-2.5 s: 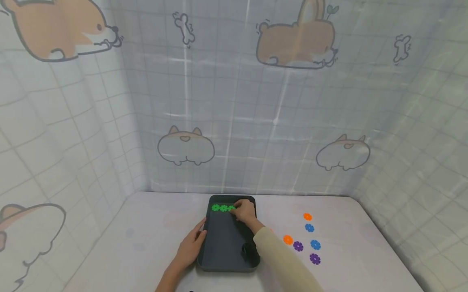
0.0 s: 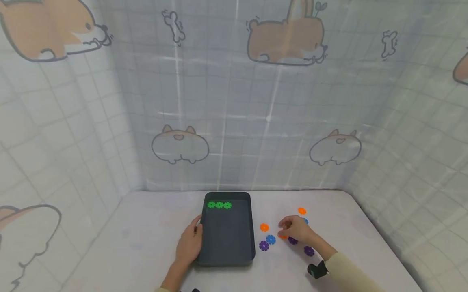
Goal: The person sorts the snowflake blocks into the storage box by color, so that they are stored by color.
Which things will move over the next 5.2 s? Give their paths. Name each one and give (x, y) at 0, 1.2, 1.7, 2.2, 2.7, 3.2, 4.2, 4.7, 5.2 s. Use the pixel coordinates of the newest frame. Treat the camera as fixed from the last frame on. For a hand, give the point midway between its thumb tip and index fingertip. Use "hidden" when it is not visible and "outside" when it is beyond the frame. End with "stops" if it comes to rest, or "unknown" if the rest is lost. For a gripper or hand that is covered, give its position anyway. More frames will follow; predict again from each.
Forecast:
orange snowflake block: (283, 236) (277, 231) (258, 221) (239, 214) (223, 213) (215, 213) (211, 213) stops
right hand: (273, 232) (270, 228) (253, 219) (234, 213) (217, 211) (211, 212) (206, 212) stops

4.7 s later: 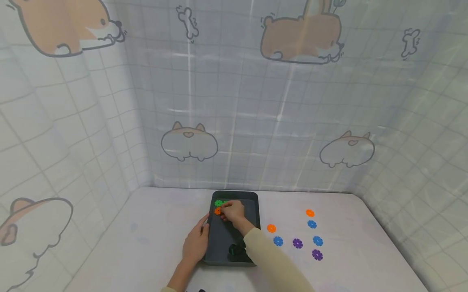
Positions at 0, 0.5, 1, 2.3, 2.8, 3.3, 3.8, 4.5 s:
right hand: (213, 210) (213, 211) (213, 210) (213, 211) (214, 208) (233, 211) (259, 219) (265, 229)

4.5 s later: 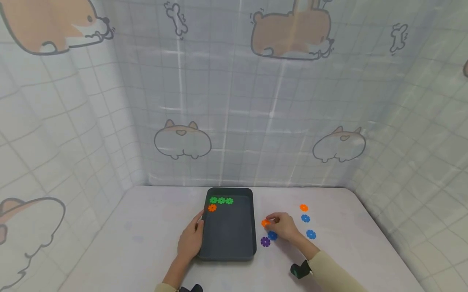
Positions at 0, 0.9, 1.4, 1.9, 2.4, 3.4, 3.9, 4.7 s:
orange snowflake block: (265, 223) (266, 223) (267, 224) (263, 220) (254, 215) (228, 210) (222, 209) (223, 209)
right hand: (260, 225) (260, 225) (261, 225) (258, 219) (248, 215) (223, 209) (217, 209) (216, 207)

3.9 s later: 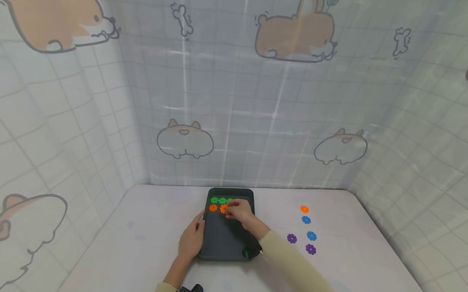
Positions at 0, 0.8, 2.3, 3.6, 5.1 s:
right hand: (218, 209) (218, 207) (215, 209) (214, 210) (276, 194)

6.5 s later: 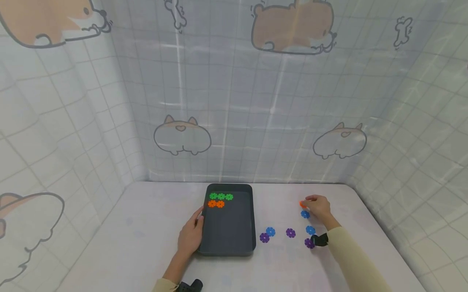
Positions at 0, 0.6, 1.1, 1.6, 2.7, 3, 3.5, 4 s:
orange snowflake block: (303, 204) (304, 203) (300, 204) (284, 199) (249, 201) (244, 202) (237, 202) (232, 202)
right hand: (300, 203) (300, 206) (297, 203) (281, 197) (244, 199) (238, 199) (230, 200) (226, 200)

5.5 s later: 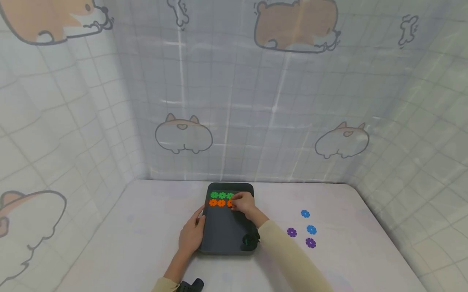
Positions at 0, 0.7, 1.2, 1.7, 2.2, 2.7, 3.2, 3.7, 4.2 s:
right hand: (225, 202) (224, 204) (223, 205) (221, 206) (220, 206) (221, 207) (224, 200) (245, 201) (259, 221)

